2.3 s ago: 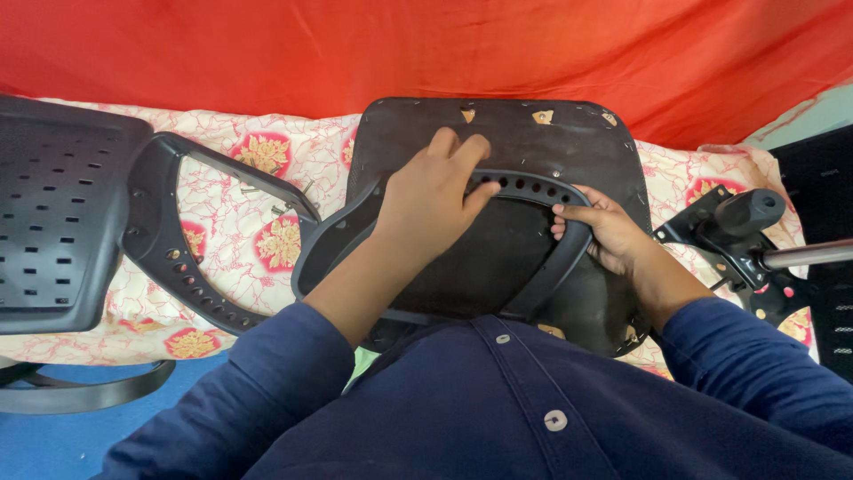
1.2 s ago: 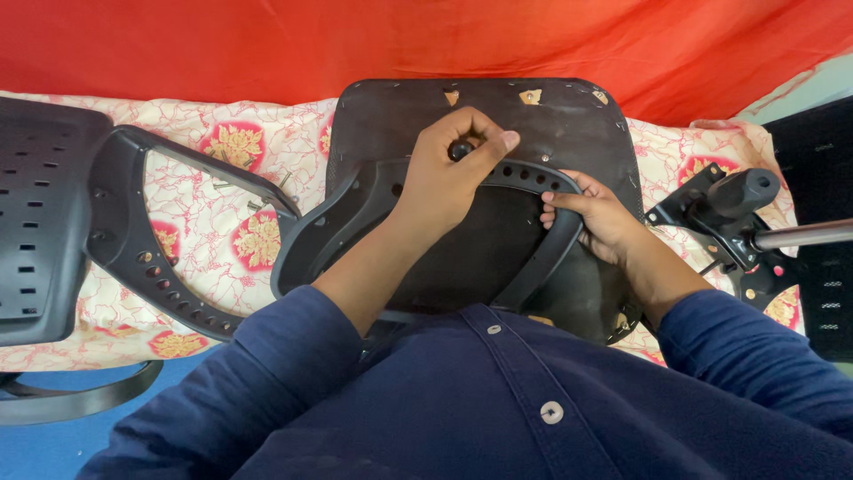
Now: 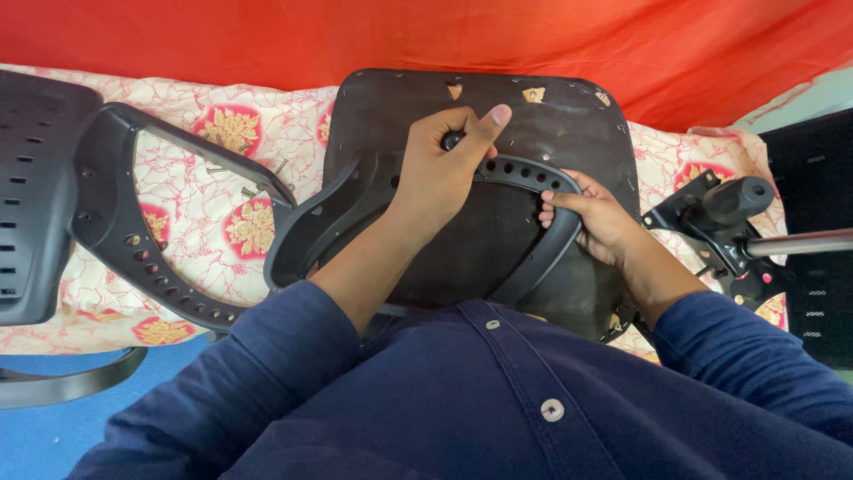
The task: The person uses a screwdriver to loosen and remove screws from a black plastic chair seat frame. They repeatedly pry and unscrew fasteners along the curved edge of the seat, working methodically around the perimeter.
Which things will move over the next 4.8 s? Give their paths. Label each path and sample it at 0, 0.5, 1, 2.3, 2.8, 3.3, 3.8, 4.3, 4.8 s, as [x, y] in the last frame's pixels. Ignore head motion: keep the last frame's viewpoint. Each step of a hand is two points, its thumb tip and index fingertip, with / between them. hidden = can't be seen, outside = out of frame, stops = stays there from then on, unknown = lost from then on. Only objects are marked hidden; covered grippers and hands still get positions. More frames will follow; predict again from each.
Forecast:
black-handled screwdriver: [452, 141] [411, 142] [441, 213] [442, 236] [440, 240] [443, 238] [452, 237] [456, 231] [466, 243]
black plastic armrest frame with holes: [480, 167] [461, 166] [434, 166] [432, 170] [432, 169] [429, 169] [436, 170] stops
left hand: [502, 111]/[476, 161] [458, 109]/[441, 164] [404, 181]/[400, 208] [417, 225]/[396, 236] [416, 225]/[397, 235] [415, 226]/[396, 236] [419, 235]/[404, 238] [392, 221]/[383, 209] [330, 218]/[314, 231]
right hand: [548, 196]/[545, 176] [545, 197]/[547, 178] [488, 186]/[493, 170] [476, 183]/[479, 175] [475, 183]/[479, 173] [474, 207]/[483, 198] [516, 229]/[507, 220] [425, 277]/[432, 225] [438, 242]/[453, 263]

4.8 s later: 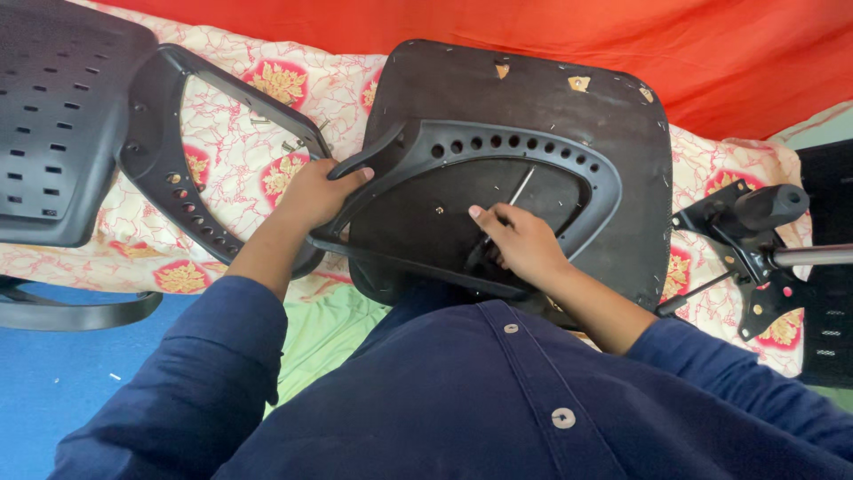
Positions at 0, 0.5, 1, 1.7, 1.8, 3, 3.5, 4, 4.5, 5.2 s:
black-handled screwdriver: [504, 217] [532, 168] [542, 164] [533, 157] [533, 156] [530, 133] [548, 118] [510, 132] [526, 142] [519, 134]
black plastic armrest frame with holes: [485, 141] [513, 138] [518, 140] [521, 142] [521, 141] [532, 140] stops
left hand: [370, 176]/[350, 188] [404, 172]/[403, 200] [411, 174]/[418, 206] [412, 175]/[419, 209] [413, 175]/[419, 208] [416, 175]/[424, 205] [408, 164]/[425, 209] stops
right hand: [477, 212]/[486, 236] [521, 209]/[542, 155] [545, 166]/[561, 150] [535, 161]/[545, 148] [534, 160]/[545, 146] [533, 52]/[560, 81] [533, 66]/[528, 116] [495, 69]/[507, 97] [541, 84]/[517, 109] [527, 57]/[524, 95]

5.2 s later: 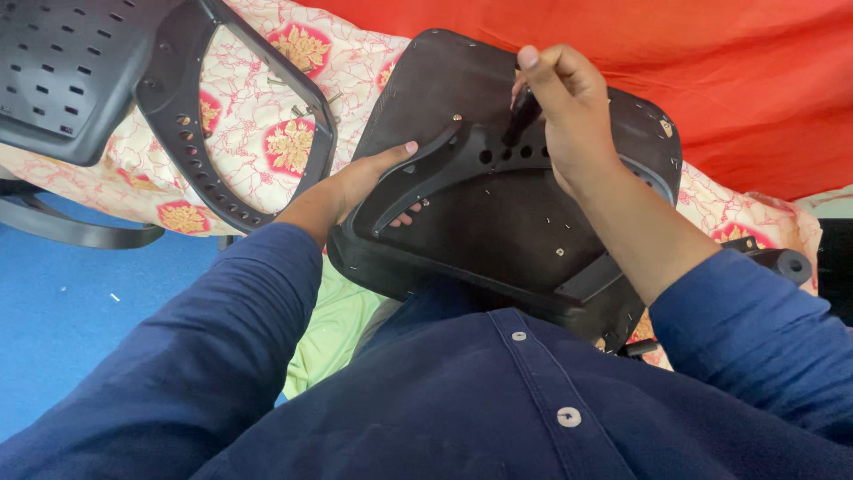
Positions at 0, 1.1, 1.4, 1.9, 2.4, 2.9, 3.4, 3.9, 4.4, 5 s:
right hand: [534, 49]/[529, 88] [554, 55]/[531, 92] [565, 63]/[549, 82] [551, 58]/[536, 105] [538, 67]/[523, 81] [536, 69]/[526, 82] [571, 74]/[546, 97] [538, 71]/[518, 85] [536, 74]/[517, 90] [566, 63]/[552, 78]

